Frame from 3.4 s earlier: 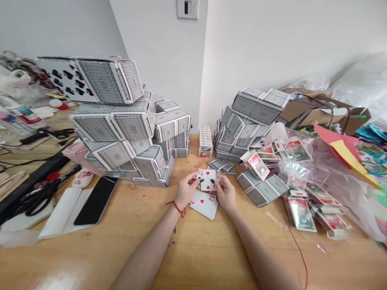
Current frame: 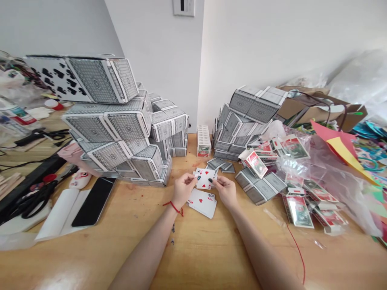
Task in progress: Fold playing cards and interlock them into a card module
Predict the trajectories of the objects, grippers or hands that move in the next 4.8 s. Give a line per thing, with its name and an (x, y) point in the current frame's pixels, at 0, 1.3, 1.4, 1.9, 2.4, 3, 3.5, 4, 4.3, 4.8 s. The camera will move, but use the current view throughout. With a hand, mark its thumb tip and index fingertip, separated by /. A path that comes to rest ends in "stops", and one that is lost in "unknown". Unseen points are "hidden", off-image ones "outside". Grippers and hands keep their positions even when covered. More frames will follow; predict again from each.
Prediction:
left hand: (198, 180)/(196, 181) (202, 182)/(201, 180) (202, 182)/(201, 181) (199, 178)/(197, 183) (200, 180)/(198, 190) (201, 181)/(202, 187) (202, 182)/(204, 180) (201, 182)/(203, 183) (201, 182)/(204, 177) (199, 181)/(201, 178)
right hand: (212, 180)/(210, 178) (211, 182)/(211, 182) (210, 182)/(211, 182) (208, 183)/(210, 186) (207, 185)/(210, 186) (212, 180)/(216, 181) (213, 181)/(215, 180) (210, 183)/(214, 184) (210, 183)/(211, 180) (212, 182)/(211, 181)

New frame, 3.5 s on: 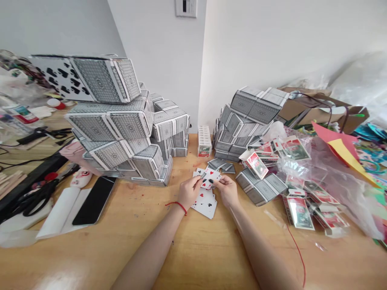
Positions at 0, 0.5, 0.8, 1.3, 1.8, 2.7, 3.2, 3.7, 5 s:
right hand: (213, 182)/(215, 180) (210, 183)/(215, 184) (210, 183)/(211, 180) (212, 182)/(211, 182) (214, 183)/(211, 179) (217, 182)/(215, 179) (213, 182)/(211, 178) (212, 181)/(208, 178) (210, 184)/(212, 186)

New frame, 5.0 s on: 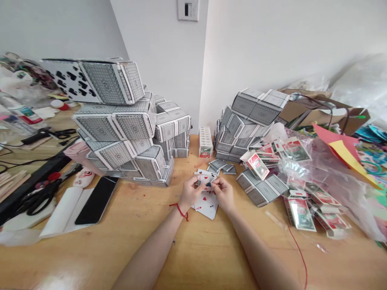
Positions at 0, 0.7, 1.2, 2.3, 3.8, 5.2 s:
left hand: (208, 185)/(207, 181) (206, 181)/(205, 183) (202, 178)/(205, 178) stops
right hand: (211, 184)/(214, 187) (208, 186)/(210, 190) (213, 182)/(213, 180) (215, 180)/(214, 175) (214, 181)/(210, 178) (215, 181)/(210, 177)

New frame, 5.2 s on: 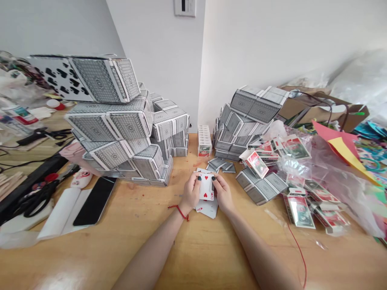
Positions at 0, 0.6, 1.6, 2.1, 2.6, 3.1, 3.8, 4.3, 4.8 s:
left hand: (201, 180)/(204, 177) (198, 177)/(200, 179) (199, 179)/(197, 187) (198, 179)/(197, 187) (202, 184)/(205, 180) (203, 182)/(205, 179) (203, 181)/(205, 180) (204, 182)/(205, 183) (205, 184)/(204, 184)
right hand: (214, 180)/(209, 176) (209, 181)/(205, 175) (211, 180)/(210, 180) (212, 180)/(211, 179) (212, 181)/(211, 179) (212, 182)/(210, 182) (211, 182)/(211, 184) stops

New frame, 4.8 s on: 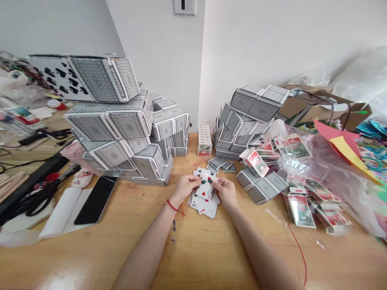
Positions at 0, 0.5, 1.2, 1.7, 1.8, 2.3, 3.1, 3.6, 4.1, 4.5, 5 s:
two of hearts playing card: (205, 188) (205, 191) (205, 191) (205, 189) (205, 189) (204, 189) (207, 184) (207, 184) (207, 185) (206, 184) (204, 181)
left hand: (205, 183)/(204, 183) (203, 184)/(203, 183) (204, 185)/(203, 186) (204, 183)/(204, 183) (204, 184)/(203, 185) (201, 183)/(198, 186) (204, 182)/(202, 186) (202, 181)/(200, 188) (203, 182)/(198, 188) stops

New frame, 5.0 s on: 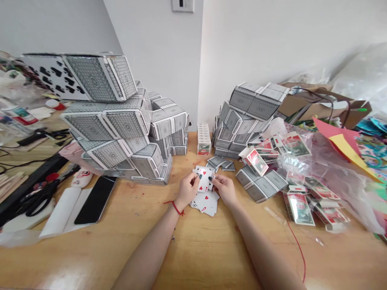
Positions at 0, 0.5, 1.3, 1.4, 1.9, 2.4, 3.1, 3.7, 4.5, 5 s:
left hand: (200, 179)/(196, 185) (198, 177)/(196, 183) (202, 182)/(204, 183) (203, 184)/(207, 181) (202, 184)/(205, 183) (205, 187)/(209, 182) (204, 187)/(208, 182) (197, 179)/(199, 182) (201, 182)/(200, 189) (201, 178)/(196, 187)

